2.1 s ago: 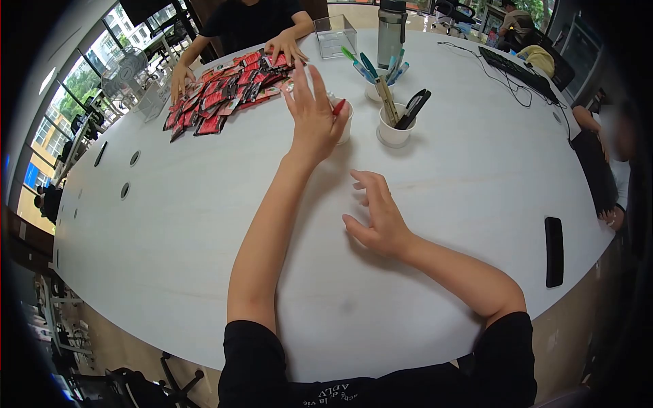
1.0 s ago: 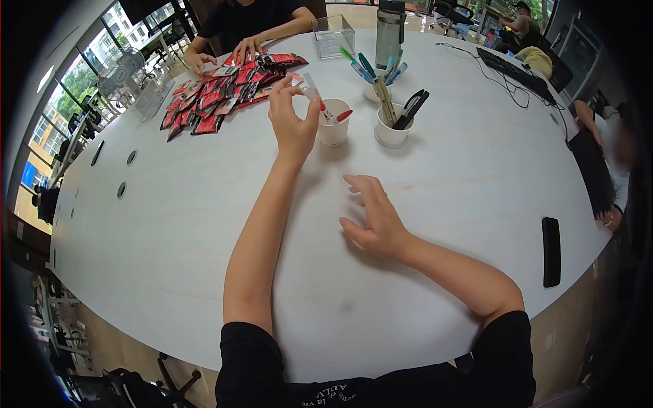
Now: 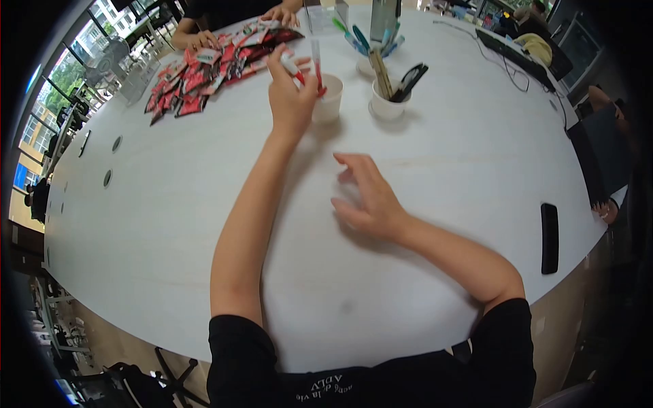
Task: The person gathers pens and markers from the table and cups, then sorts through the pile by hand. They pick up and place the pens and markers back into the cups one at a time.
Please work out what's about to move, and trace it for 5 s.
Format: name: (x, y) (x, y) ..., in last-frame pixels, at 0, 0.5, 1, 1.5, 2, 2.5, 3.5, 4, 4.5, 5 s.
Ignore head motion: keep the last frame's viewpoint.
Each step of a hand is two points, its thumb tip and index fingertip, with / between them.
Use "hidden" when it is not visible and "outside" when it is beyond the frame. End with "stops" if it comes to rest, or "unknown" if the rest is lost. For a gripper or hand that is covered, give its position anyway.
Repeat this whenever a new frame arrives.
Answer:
white pen with red grip and blue logo: (298, 74) (303, 81) (309, 88) (307, 82) (325, 83) hidden hidden hidden (435, 200) (412, 187)
red and white click pen: (335, 79) (335, 79) (335, 79) (333, 94) (331, 98) (329, 95) (367, 99) (412, 202) (419, 213) (406, 199)
clear red gel pen: (317, 69) (317, 69) (317, 69) (324, 72) (336, 83) (338, 80) (344, 70) (416, 166) (426, 185) (401, 172)
black marker pen: (408, 84) (408, 84) (408, 84) (396, 72) (384, 62) (385, 58) (390, 45) (446, 183) (455, 199) (436, 178)
beige fineliner pen: (381, 73) (381, 73) (381, 73) hidden hidden hidden (368, 19) (446, 169) (456, 188) (439, 165)
bunch of blue and teal pens: (373, 44) (373, 44) (373, 44) (373, 44) (373, 44) (373, 44) (373, 44) (373, 44) (364, 39) (395, 32)
bright green pen: (342, 28) (342, 28) (342, 28) (342, 28) (342, 28) (342, 28) (342, 28) (342, 28) (343, 27) (397, 4)
left hand: (310, 76)/(284, 50) (325, 76)/(298, 53) (343, 96)/(275, 59) (353, 103)/(279, 65) (357, 104)/(326, 69) (358, 116)/(344, 98) (404, 103)/(363, 75) (429, 193)/(425, 176) (435, 205)/(429, 184) (429, 183)/(424, 166)
right hand: (337, 200)/(337, 154) (335, 208)/(330, 169) (383, 130)/(408, 99) (365, 68)/(400, 35) (364, 64)/(367, 59) (351, 96)/(350, 85) (355, 44)/(356, 46) (383, 37)/(425, 22) (349, 58)/(383, 13) (382, 22)/(383, 22)

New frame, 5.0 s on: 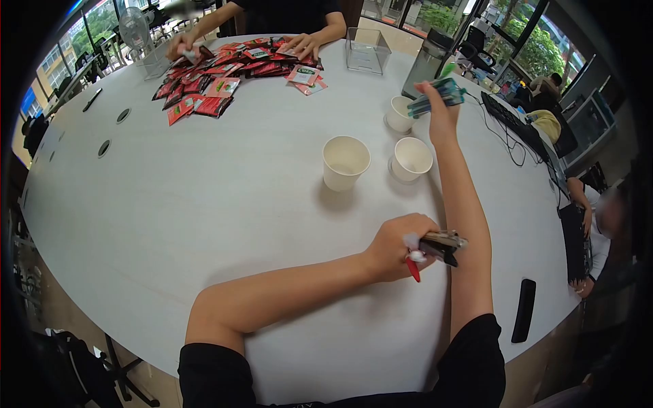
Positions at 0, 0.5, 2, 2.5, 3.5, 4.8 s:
red and white click pen: (412, 268) (393, 238) (363, 259) hidden hidden hidden
beige fineliner pen: (445, 240) (415, 226) (371, 243) hidden hidden hidden
bunch of blue and teal pens: (437, 99) (455, 243) (406, 268) (396, 281) (395, 237) (387, 256)
bright green pen: (446, 71) (438, 205) (380, 244) (384, 263) (396, 206) hidden
left hand: (432, 253)/(432, 238) (425, 249)/(423, 233) (407, 277)/(359, 206) (376, 271)/(383, 248) (383, 289)/(378, 221) (363, 274)/(371, 228)
right hand: (425, 84)/(425, 84) (429, 220)/(430, 215) (386, 286)/(394, 243) (397, 301)/(400, 256) (397, 241)/(400, 211) (391, 275)/(393, 236)

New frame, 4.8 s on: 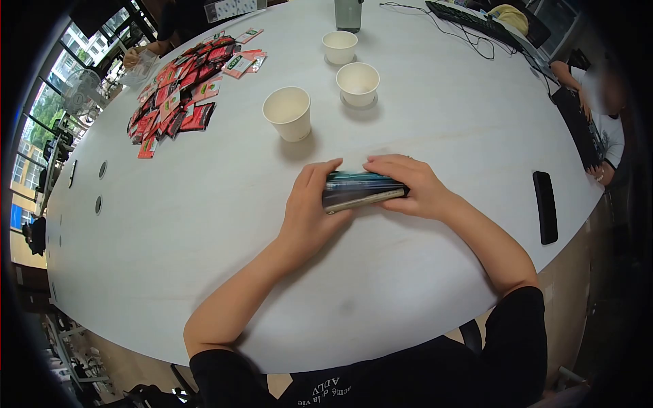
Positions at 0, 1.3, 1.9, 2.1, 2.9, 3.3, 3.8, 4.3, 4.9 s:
white pen with red grip and blue logo: hidden (387, 263) (388, 240) (379, 228) (371, 208) (371, 208) (379, 235) (373, 279) (373, 279)
red and white click pen: hidden hidden hidden hidden (357, 187) (347, 186) (365, 221) (414, 243) (414, 243)
clear red gel pen: hidden hidden hidden hidden hidden hidden (353, 200) (371, 197) (371, 197)
black pen with clear cap: hidden (376, 265) hidden hidden hidden hidden (357, 227) (348, 270) (348, 270)
beige fineliner pen: hidden hidden (318, 160) (318, 160) (307, 141) (302, 143) (320, 167) (328, 148) (328, 148)
beige fineliner pen: hidden hidden hidden hidden (356, 163) (360, 180) (365, 201) (381, 223) (381, 223)
bunch of blue and teal pens: (362, 184) (361, 157) (349, 165) (348, 157) (341, 139) (331, 141) (346, 174) (365, 175) (370, 184)
translucent pale green pen: hidden hidden hidden hidden (370, 195) (370, 195) (372, 216) (420, 245) (420, 245)
left hand: (350, 211)/(339, 161) (383, 256)/(344, 168) (399, 273)/(357, 197) (383, 250)/(353, 186) (367, 232)/(337, 158) (359, 224)/(337, 153) (362, 236)/(355, 187) (341, 203)/(335, 180) (337, 202)/(341, 169)
right hand: (381, 203)/(365, 162) (371, 200)/(372, 146) (377, 177)/(384, 144) (380, 168)/(383, 133) (359, 167)/(361, 123) (341, 169)/(339, 126) (372, 177)/(362, 160) (381, 172)/(378, 160) (378, 190)/(375, 170)

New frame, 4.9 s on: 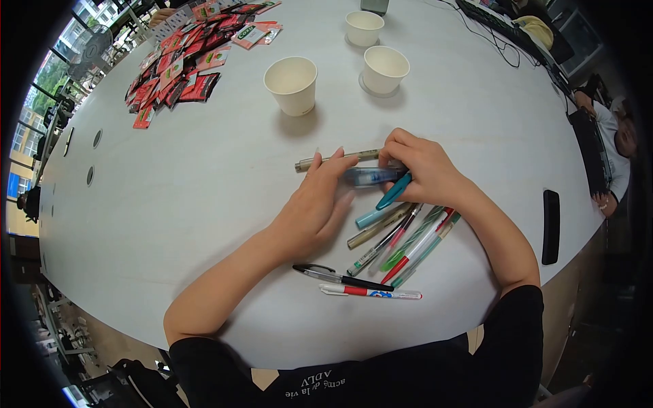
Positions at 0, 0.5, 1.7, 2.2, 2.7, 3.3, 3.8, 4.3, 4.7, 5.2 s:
red and white click pen: (416, 248) (416, 248) (416, 248) (416, 248) (416, 248) (416, 248) (416, 248) (416, 248) (420, 228) (391, 203)
black pen with clear cap: (343, 277) (343, 277) (343, 277) (366, 279) (364, 247) (364, 247) (362, 191) (326, 205) stops
bunch of blue and teal pens: (383, 180) (402, 172) (460, 148) (418, 173) (387, 214) (404, 180) (405, 226) (402, 196) (403, 183) (415, 183)
clear gel pen with green cap: (375, 250) (375, 250) (392, 241) (392, 233) (369, 195) (383, 150) (380, 212) (394, 176) (398, 162) (406, 158)
bright green pen: (410, 242) (410, 242) (410, 242) (410, 242) (410, 242) (414, 239) (369, 204) (372, 178) (373, 169) (379, 168)
translucent pale green pen: (424, 251) (424, 251) (424, 251) (424, 251) (424, 251) (424, 251) (424, 251) (424, 251) (427, 239) (421, 221)
left hand: (345, 196)/(355, 161) (353, 204)/(352, 162) (368, 267)/(366, 247) (363, 248)/(358, 238) (360, 216)/(351, 203) (389, 264)/(387, 255) (355, 214)/(348, 216) (397, 289)/(388, 273) (391, 268)/(387, 264) (382, 238)/(372, 216)
right hand: (390, 187)/(390, 166) (387, 172)/(407, 161) (406, 134)/(416, 131) (385, 166)/(404, 159) (382, 184)/(386, 173) (399, 157)/(390, 142) (386, 189)/(379, 178) (380, 163)/(406, 159) (383, 156)/(408, 151) (391, 170)/(401, 154)

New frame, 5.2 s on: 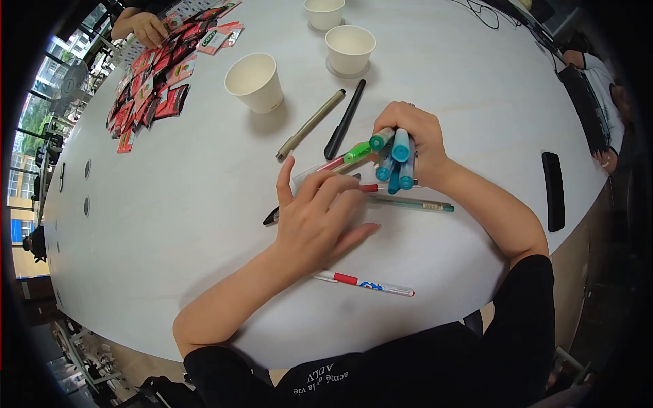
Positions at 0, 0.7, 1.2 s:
red and white click pen: (375, 188) (385, 185) (394, 183)
bunch of blue and teal pens: (397, 163) (367, 214) (463, 74)
clear gel pen with green cap: (382, 139) (349, 199) (440, 50)
bright green pen: (358, 153) (330, 210) (455, 58)
translucent pale green pen: (410, 203) (333, 180) (424, 72)
left hand: (371, 226)/(357, 204) (331, 192)/(319, 177) (361, 228)/(350, 180)
right hand: (369, 154)/(376, 135) (363, 176)/(362, 163) (417, 59)/(411, 58)

